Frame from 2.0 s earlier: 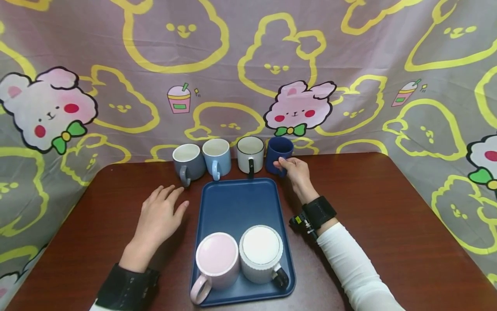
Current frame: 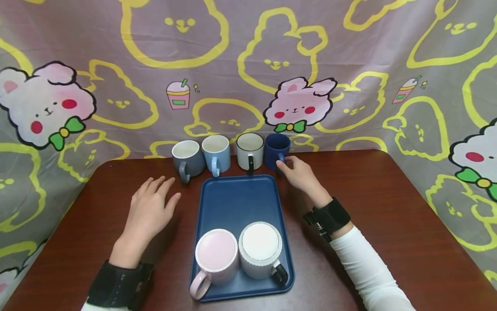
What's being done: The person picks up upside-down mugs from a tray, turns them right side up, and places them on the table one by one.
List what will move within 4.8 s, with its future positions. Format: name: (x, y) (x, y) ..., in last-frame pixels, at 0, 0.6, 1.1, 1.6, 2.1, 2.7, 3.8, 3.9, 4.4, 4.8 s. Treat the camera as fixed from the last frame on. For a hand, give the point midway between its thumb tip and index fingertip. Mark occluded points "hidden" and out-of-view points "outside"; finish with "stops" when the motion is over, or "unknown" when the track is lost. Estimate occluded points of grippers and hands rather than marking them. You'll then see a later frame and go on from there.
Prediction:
white ribbed mug with black handle: (260, 251) (260, 251) (260, 251) (260, 251) (260, 251) (260, 250) (262, 246) (262, 246) (262, 243) (263, 240)
left hand: (168, 186) (179, 180) (189, 179) (197, 178) (203, 175) (206, 174) unknown
right hand: (270, 160) (268, 177) (269, 205) (275, 225) (276, 253) (275, 271) (271, 262) (272, 262) (271, 256) (271, 251)

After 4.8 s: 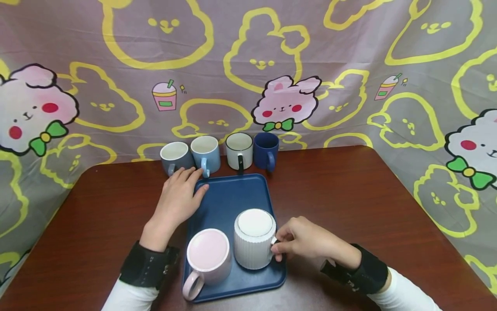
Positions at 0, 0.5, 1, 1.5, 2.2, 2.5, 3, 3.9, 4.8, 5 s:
white ribbed mug with black handle: (255, 238) (256, 229) (257, 207) (260, 184) (260, 157) (260, 151) (259, 141) (257, 129) (260, 123) (261, 123)
left hand: (196, 177) (198, 174) (199, 171) (202, 161) (214, 148) (221, 147) (234, 154) (241, 155) (239, 142) (238, 140)
right hand: (262, 248) (264, 235) (264, 215) (264, 196) (262, 171) (262, 164) (259, 156) (256, 147) stops

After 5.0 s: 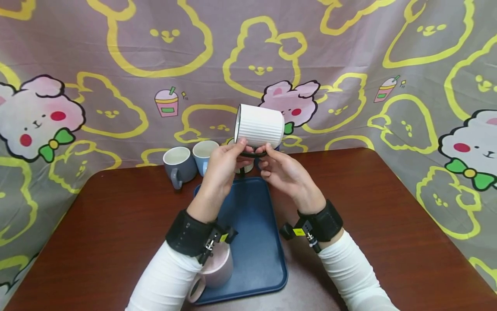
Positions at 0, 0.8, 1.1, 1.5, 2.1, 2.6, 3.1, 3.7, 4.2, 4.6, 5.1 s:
white ribbed mug with black handle: (259, 127) (256, 126) (256, 124) (257, 122) (258, 121) (266, 124) (278, 130) (289, 144) (295, 147) (298, 152) (295, 152)
left hand: (238, 144) (234, 141) (237, 141) (240, 139) (244, 136) (253, 137) (267, 141) (279, 150) (285, 156) stops
right hand: (253, 148) (252, 147) (252, 146) (252, 146) (263, 146) (270, 151) (282, 155) (293, 162) (301, 166) (304, 167) (310, 169)

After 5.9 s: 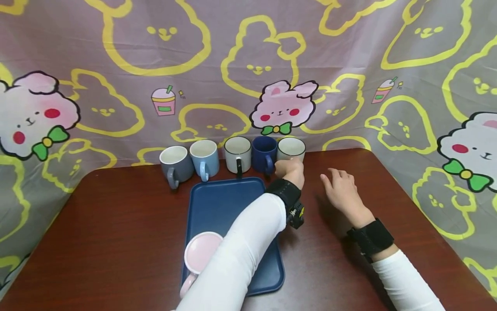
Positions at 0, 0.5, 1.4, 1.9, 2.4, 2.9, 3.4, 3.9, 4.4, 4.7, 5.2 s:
left hand: (281, 161) (282, 156) (283, 154) (278, 161) (267, 159) (249, 165) (229, 164) (209, 170) (197, 183) (194, 196) (190, 214)

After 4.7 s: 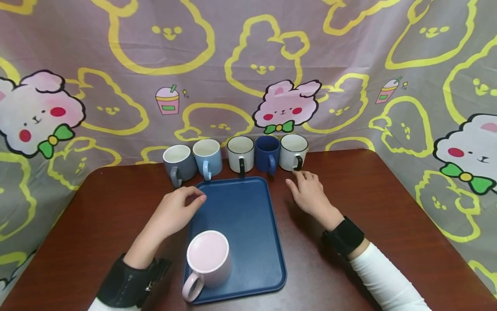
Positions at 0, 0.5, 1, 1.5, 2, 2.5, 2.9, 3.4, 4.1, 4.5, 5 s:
pink mug: (208, 259) (208, 259) (208, 259) (208, 259) (208, 259) (212, 257) (214, 253) (216, 241) (216, 209) (220, 190) (224, 173)
left hand: (197, 195) (193, 212) (188, 234) (182, 250) (186, 274) (190, 276) (192, 270) (194, 253) (197, 222) (201, 204) (206, 187)
right hand: (278, 175) (273, 176) (268, 176) (263, 177) (260, 178) (260, 178) (261, 178) (260, 177) (254, 176) (248, 177) (242, 179)

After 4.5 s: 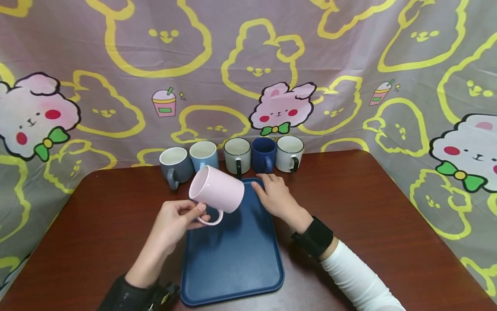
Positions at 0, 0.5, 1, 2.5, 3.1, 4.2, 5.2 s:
pink mug: (217, 190) (220, 172) (221, 155) (229, 150) (231, 151) (286, 125) (320, 126)
left hand: (198, 206) (202, 188) (206, 173) (217, 171) (219, 172) (219, 187) (200, 201)
right hand: (245, 178) (239, 181) (229, 177) (229, 168) (233, 169) (283, 143) (312, 139)

